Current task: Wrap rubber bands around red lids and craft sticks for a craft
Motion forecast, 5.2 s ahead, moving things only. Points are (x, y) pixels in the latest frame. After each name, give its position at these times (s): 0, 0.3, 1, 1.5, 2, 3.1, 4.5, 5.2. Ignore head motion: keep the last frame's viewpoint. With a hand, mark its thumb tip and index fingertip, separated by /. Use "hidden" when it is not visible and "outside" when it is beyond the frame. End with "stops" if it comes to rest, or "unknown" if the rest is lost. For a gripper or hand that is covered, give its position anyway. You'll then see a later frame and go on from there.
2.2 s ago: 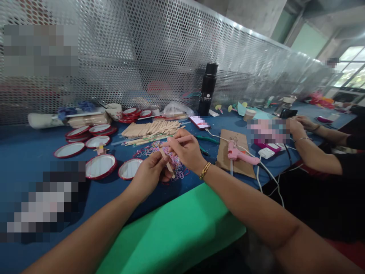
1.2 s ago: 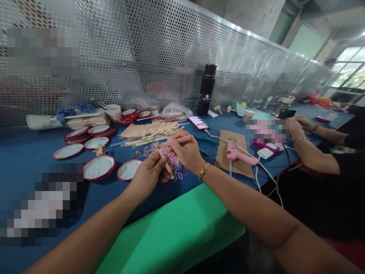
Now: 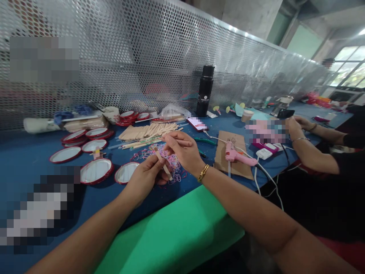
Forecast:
right hand: (165, 137)/(164, 141) (163, 141)/(163, 141) (162, 142)/(162, 143) (163, 143)/(164, 142) (166, 138)/(170, 146) stops

